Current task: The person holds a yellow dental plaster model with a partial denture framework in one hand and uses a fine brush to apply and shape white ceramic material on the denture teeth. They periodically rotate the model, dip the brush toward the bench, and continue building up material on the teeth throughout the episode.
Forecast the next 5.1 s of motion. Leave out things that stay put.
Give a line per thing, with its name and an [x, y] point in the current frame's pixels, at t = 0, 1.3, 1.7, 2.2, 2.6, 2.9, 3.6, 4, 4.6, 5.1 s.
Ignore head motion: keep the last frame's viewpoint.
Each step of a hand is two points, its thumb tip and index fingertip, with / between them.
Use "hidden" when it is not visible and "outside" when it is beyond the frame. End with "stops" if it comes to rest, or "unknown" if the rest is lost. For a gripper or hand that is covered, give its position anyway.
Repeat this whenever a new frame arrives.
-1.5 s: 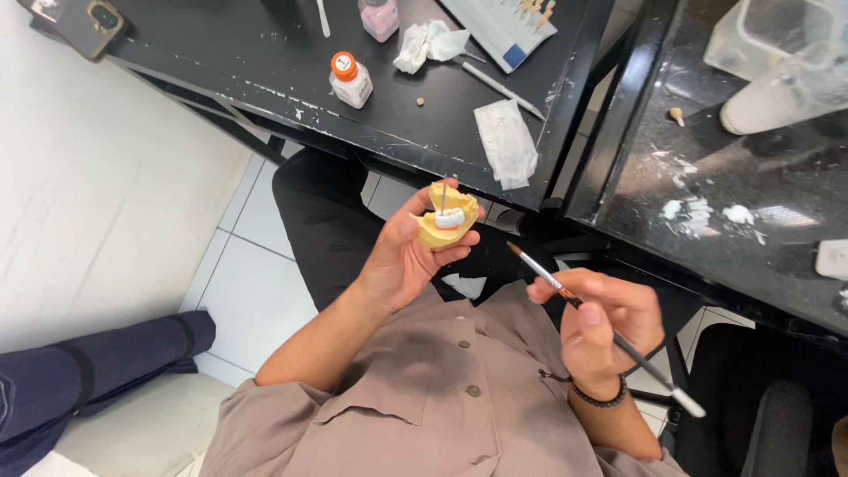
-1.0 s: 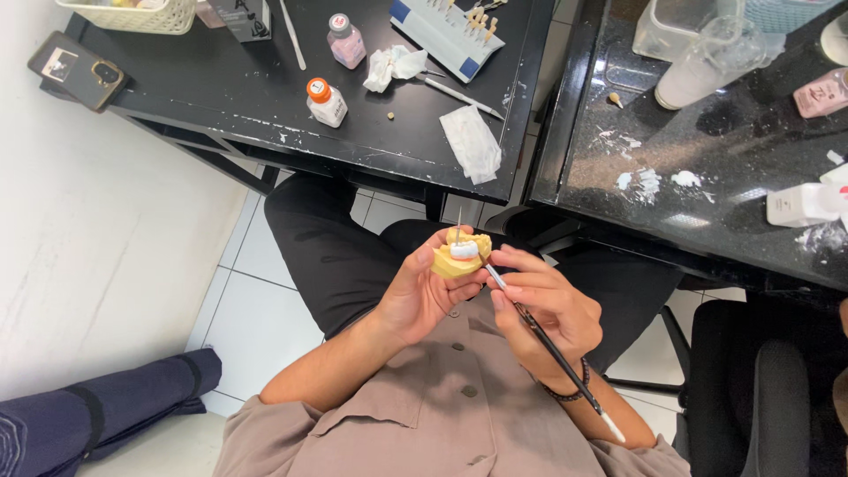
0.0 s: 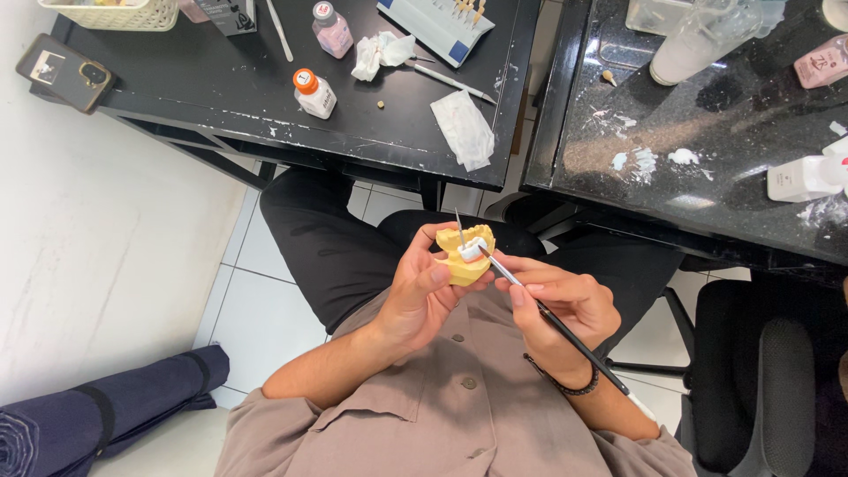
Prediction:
yellow dental plaster model: [465, 254] [463, 256] [464, 256] [429, 220] [421, 222] [425, 259] [433, 275] [435, 274] stops
fine black and silver brush: [567, 334] [559, 340] [559, 340] [614, 279] [552, 251] [546, 277] [525, 334] [531, 335] stops
left hand: [442, 265]/[458, 227] [439, 265]/[454, 229] [438, 266]/[454, 231] [455, 262]/[407, 204] [453, 257]/[418, 193] [408, 279]/[448, 231] [399, 289]/[468, 228] [400, 288]/[469, 227] [406, 284]/[468, 224] [417, 290]/[465, 223]
right hand: [516, 283]/[533, 283] [506, 286]/[525, 283] [505, 285]/[524, 282] [571, 238]/[561, 228] [533, 217]/[500, 211] [500, 262]/[495, 238] [475, 302]/[487, 289] [479, 298]/[490, 287] [475, 300]/[490, 286] [486, 299]/[501, 284]

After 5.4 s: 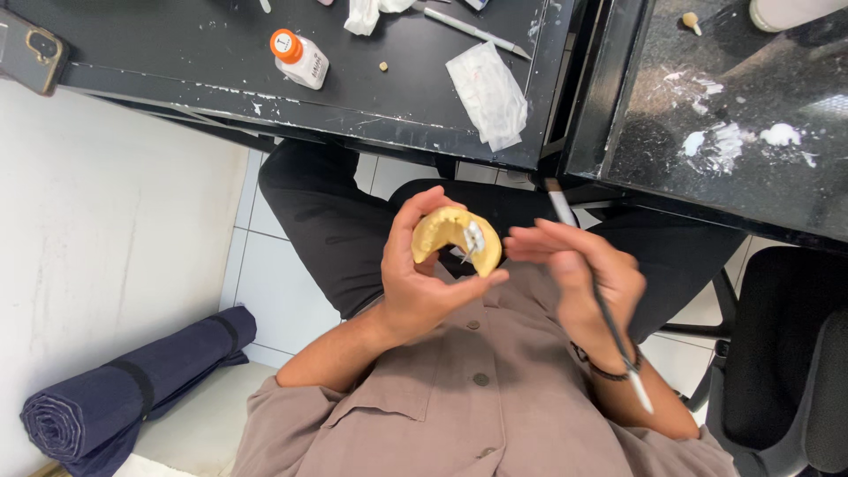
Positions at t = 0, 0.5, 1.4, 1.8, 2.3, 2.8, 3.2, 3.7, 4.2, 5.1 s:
yellow dental plaster model: [457, 236] [493, 237] [493, 244] [502, 256] [495, 272] [480, 272] [480, 276] [480, 280] stops
fine black and silver brush: [599, 294] [577, 285] [577, 285] [582, 291] [576, 285] [594, 347] [581, 351] [582, 357] [580, 357] [590, 356]
left hand: [497, 282]/[443, 191] [486, 300]/[459, 199] [481, 296]/[472, 210] [491, 309]/[480, 218] [485, 305]/[502, 238] [469, 305]/[489, 232] [474, 313]/[486, 238] [479, 319]/[490, 240] [479, 323]/[489, 243] [484, 325]/[489, 241]
right hand: [550, 258]/[545, 223] [530, 243]/[544, 219] [531, 243]/[538, 222] [537, 261]/[543, 231] [536, 252]/[532, 230] [528, 293]/[543, 288] [513, 296]/[531, 292] [518, 297]/[534, 294] [516, 298]/[534, 295] [528, 303]/[542, 297]

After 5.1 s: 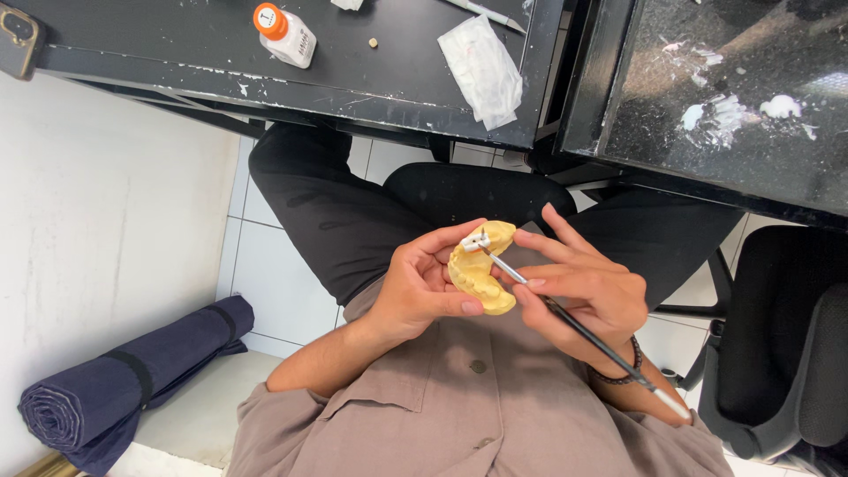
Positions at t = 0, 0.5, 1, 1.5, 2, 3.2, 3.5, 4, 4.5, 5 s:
fine black and silver brush: [587, 334] [616, 347] [637, 360] [632, 370] [627, 373] [634, 362] [629, 361] [622, 359] [598, 352] [594, 355]
left hand: [480, 306]/[484, 222] [489, 318]/[484, 221] [486, 309]/[486, 227] [486, 306]/[487, 229] [486, 307]/[486, 228] [484, 305]/[488, 229] [482, 304]/[488, 229] [465, 312]/[489, 245] stops
right hand: [524, 283]/[538, 276] [541, 300]/[556, 298] [551, 311]/[569, 308] [543, 310]/[558, 307] [540, 309]/[554, 307] [548, 313]/[559, 307] [545, 311]/[555, 307] [543, 306]/[564, 301] [526, 292]/[543, 289] [524, 298]/[544, 293]

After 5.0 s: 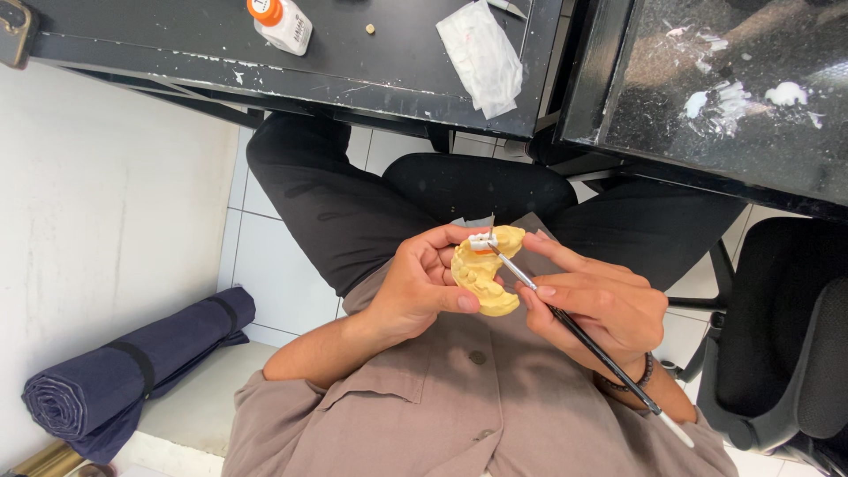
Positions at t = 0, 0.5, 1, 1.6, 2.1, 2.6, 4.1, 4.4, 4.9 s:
yellow dental plaster model: [481, 269] [472, 232] [490, 254] [500, 239] [475, 252] [453, 249] [452, 242] [405, 211] [381, 201]
fine black and silver brush: [592, 346] [575, 298] [586, 265] [588, 200] [561, 216] [625, 267] [669, 296] hidden hidden
left hand: [477, 302]/[490, 234] [491, 270]/[460, 189] [414, 205]/[470, 199] [442, 284]/[451, 194] [450, 299]/[469, 187] [448, 278]/[458, 214] [444, 268]/[450, 214] [415, 251]/[383, 173] [401, 242]/[355, 164]
right hand: [523, 289]/[543, 284] [514, 271]/[522, 226] [515, 235]/[503, 216] [507, 190]/[491, 185] [469, 209]/[472, 183] [565, 245]/[547, 233] [587, 244]/[610, 240] outside outside

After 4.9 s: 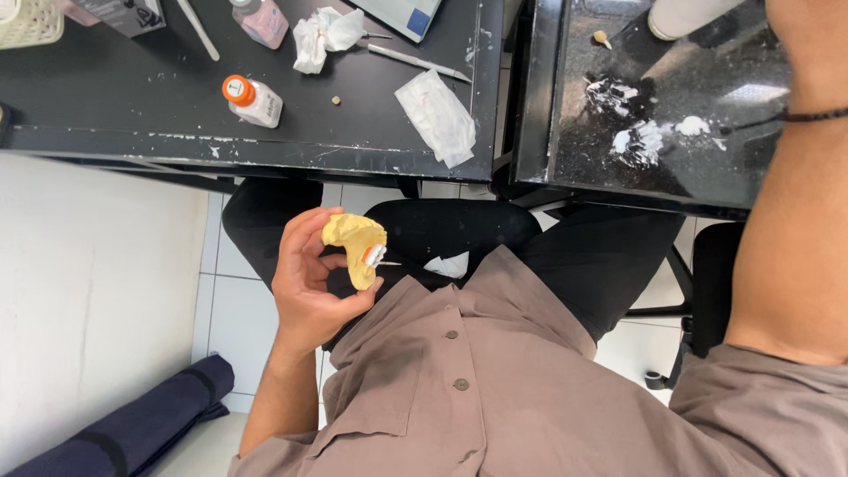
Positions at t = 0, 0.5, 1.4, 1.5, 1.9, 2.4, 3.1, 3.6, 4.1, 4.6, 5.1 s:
yellow dental plaster model: [359, 244] [344, 239] [319, 242] [319, 242] [325, 240] [328, 235] [318, 220] [316, 221] [403, 233] [472, 255] [473, 259]
fine black and silver brush: hidden hidden [446, 134] [448, 126] [484, 82] [495, 134] [449, 153] [443, 135] [638, 254] [605, 314] [604, 323]
left hand: [381, 280]/[332, 213] [368, 275]/[311, 209] [348, 277]/[284, 214] [349, 277]/[284, 214] [354, 279]/[290, 212] [357, 275]/[290, 205] [347, 265]/[279, 183] [344, 266]/[276, 187] [407, 255]/[382, 204] [445, 254]/[484, 224] [442, 253]/[485, 232]
right hand: [772, 11]/[768, 2] [782, 19]/[777, 5] [439, 135]/[436, 118] [440, 132]/[436, 116] [467, 73]/[464, 69] [474, 118]/[469, 114] [434, 143]/[431, 134] [427, 127]/[427, 118] [560, 223]/[575, 220] [510, 265]/[529, 269] [505, 264]/[522, 263]

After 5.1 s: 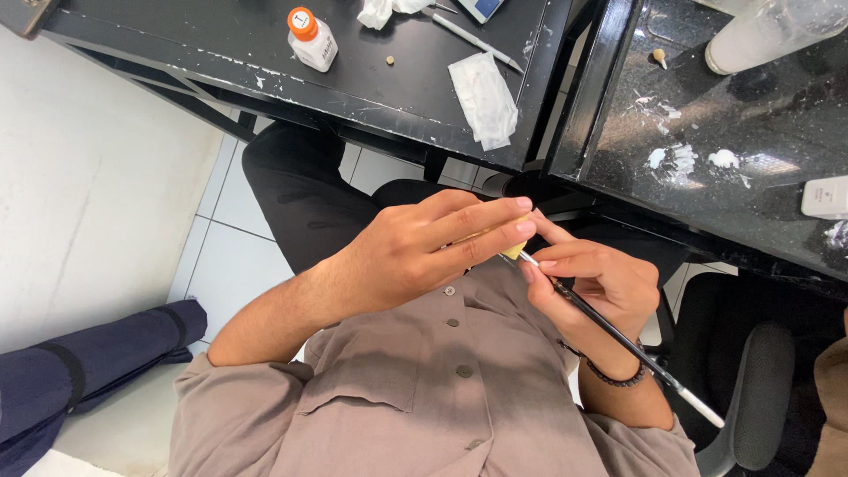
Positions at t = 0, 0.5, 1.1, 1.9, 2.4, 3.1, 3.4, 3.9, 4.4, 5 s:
yellow dental plaster model: [504, 246] [503, 241] [502, 239] [497, 236] [495, 233] [461, 248] [461, 250] [463, 248] stops
left hand: [470, 237]/[527, 221] [480, 243]/[527, 231] [485, 242]/[528, 231] [483, 242]/[523, 231] [472, 245]/[519, 219] [445, 273]/[491, 220] [447, 274]/[494, 221] [449, 270]/[495, 216] [450, 267]/[500, 226] [454, 264]/[498, 230]
right hand: [526, 261]/[545, 263] [525, 260]/[537, 252] [526, 252]/[539, 250] [524, 249]/[534, 250] [519, 262]/[531, 263] [511, 271]/[524, 272] [507, 275]/[520, 274] [506, 277]/[519, 273] [513, 283]/[527, 278] [511, 289]/[523, 282]

